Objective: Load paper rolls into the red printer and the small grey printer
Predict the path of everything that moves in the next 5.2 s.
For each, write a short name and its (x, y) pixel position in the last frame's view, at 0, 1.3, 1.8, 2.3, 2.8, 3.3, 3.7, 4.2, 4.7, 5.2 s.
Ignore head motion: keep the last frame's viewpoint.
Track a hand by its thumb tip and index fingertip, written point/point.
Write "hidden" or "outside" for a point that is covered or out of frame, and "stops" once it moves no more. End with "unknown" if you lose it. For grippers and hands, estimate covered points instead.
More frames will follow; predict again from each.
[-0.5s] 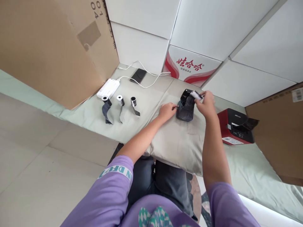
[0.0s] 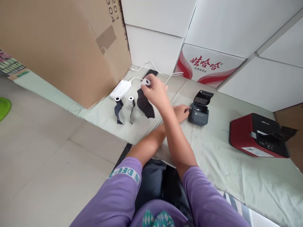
paper roll with wide black tail: (146, 84) (150, 110) stops
white paper roll with grey tail: (132, 101) (130, 92) (211, 89) (206, 104) (202, 106) (202, 106) (200, 108) (200, 109) hidden hidden
right hand: (143, 84)/(142, 81) (126, 100)/(124, 98) (215, 90)/(215, 87) (207, 107)/(207, 103) (206, 109)/(205, 105) (204, 108)/(206, 105) (202, 110)/(201, 106) (209, 98)/(208, 92) (205, 108)/(206, 102) (199, 112)/(199, 105)

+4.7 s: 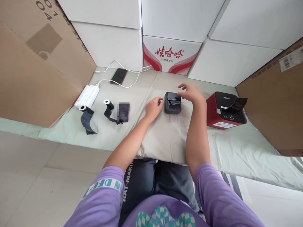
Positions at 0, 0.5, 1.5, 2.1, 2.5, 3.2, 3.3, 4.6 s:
small grey printer: (173, 103) (172, 104) (173, 103) (173, 103) (172, 101) (197, 85) (199, 85) (201, 87)
red printer: (226, 111) (226, 111) (226, 111) (226, 111) (226, 111) (226, 111) (226, 111) (200, 104)
right hand: (176, 96)/(177, 90) (173, 101)/(172, 95) (173, 100)/(172, 94) (186, 101)/(186, 92) (166, 109)/(180, 99) (191, 89)/(206, 85) (191, 90)/(209, 86) (188, 114)/(214, 108)

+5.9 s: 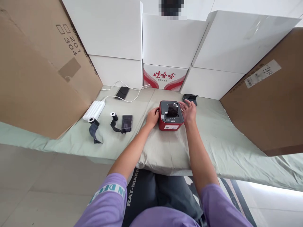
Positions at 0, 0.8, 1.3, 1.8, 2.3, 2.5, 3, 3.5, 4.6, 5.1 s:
black-and-white paper roll: (115, 117) (115, 117) (115, 117) (115, 117) (115, 117) (115, 117) (115, 117) (115, 117) (115, 117) (119, 108)
paper roll with long black tail: hidden hidden hidden (170, 110) (170, 110) (170, 110) (167, 116) (166, 115) (107, 118) (110, 119)
left hand: (157, 113)/(161, 108) (156, 114)/(160, 110) (158, 112)/(160, 108) (161, 115)/(158, 100) (162, 112)/(163, 103) (160, 111)/(165, 111) (170, 112)/(170, 113) (167, 113)/(168, 113) (117, 116)/(107, 112) (126, 108)/(123, 102)
right hand: (190, 103)/(184, 103) (183, 107)/(178, 107) (182, 106)/(178, 107) stops

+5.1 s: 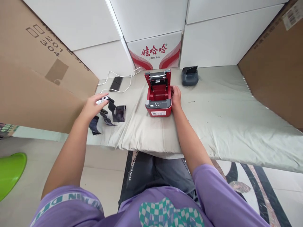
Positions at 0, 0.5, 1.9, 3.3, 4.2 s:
red printer: (159, 100) (161, 101) (160, 99) (216, 96) (220, 98)
black-and-white paper roll: (106, 100) (156, 92) hidden hidden hidden
left hand: (110, 99)/(110, 93) (158, 95)/(161, 87) (155, 96)/(158, 98) (218, 112)/(198, 88) (156, 96)/(155, 89)
right hand: (174, 83)/(170, 87) (175, 82)/(170, 88) (176, 82)/(172, 86) (237, 74)/(218, 83) (181, 84)/(195, 75)

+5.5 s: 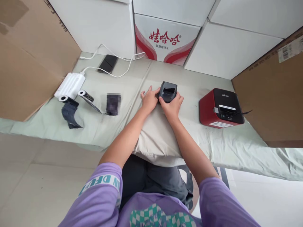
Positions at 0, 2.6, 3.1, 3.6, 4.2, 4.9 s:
paper roll with wide black tail: (113, 103) (113, 103) (113, 103) (125, 85) (173, 80) (171, 86)
white paper roll with grey tail: hidden (144, 51) (116, 77) (117, 82) stops
right hand: (161, 99)/(175, 91) (143, 52)/(148, 49) (114, 82)/(114, 77) (127, 86)/(125, 72) (169, 87)/(170, 83) (179, 71)/(176, 72)

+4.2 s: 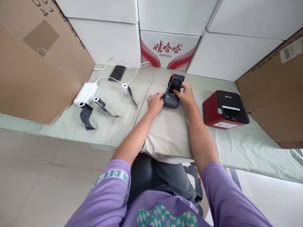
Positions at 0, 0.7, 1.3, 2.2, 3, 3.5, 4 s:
small grey printer: (172, 98) (172, 98) (172, 97) (176, 93) (202, 77) (206, 79) (206, 79)
red printer: (225, 110) (225, 110) (225, 110) (225, 110) (225, 110) (225, 110) (218, 108)
left hand: (160, 99)/(166, 93) (160, 100)/(166, 93) (160, 100)/(167, 89) (161, 102)/(169, 95) (167, 102)/(173, 100) (169, 102)/(174, 99) (218, 115)/(204, 91)
right hand: (173, 91)/(173, 88) (182, 76)/(179, 77) (174, 95)/(173, 87) (170, 98)/(183, 90) (198, 82)/(213, 75) (248, 91)/(251, 88) (240, 111)/(225, 109)

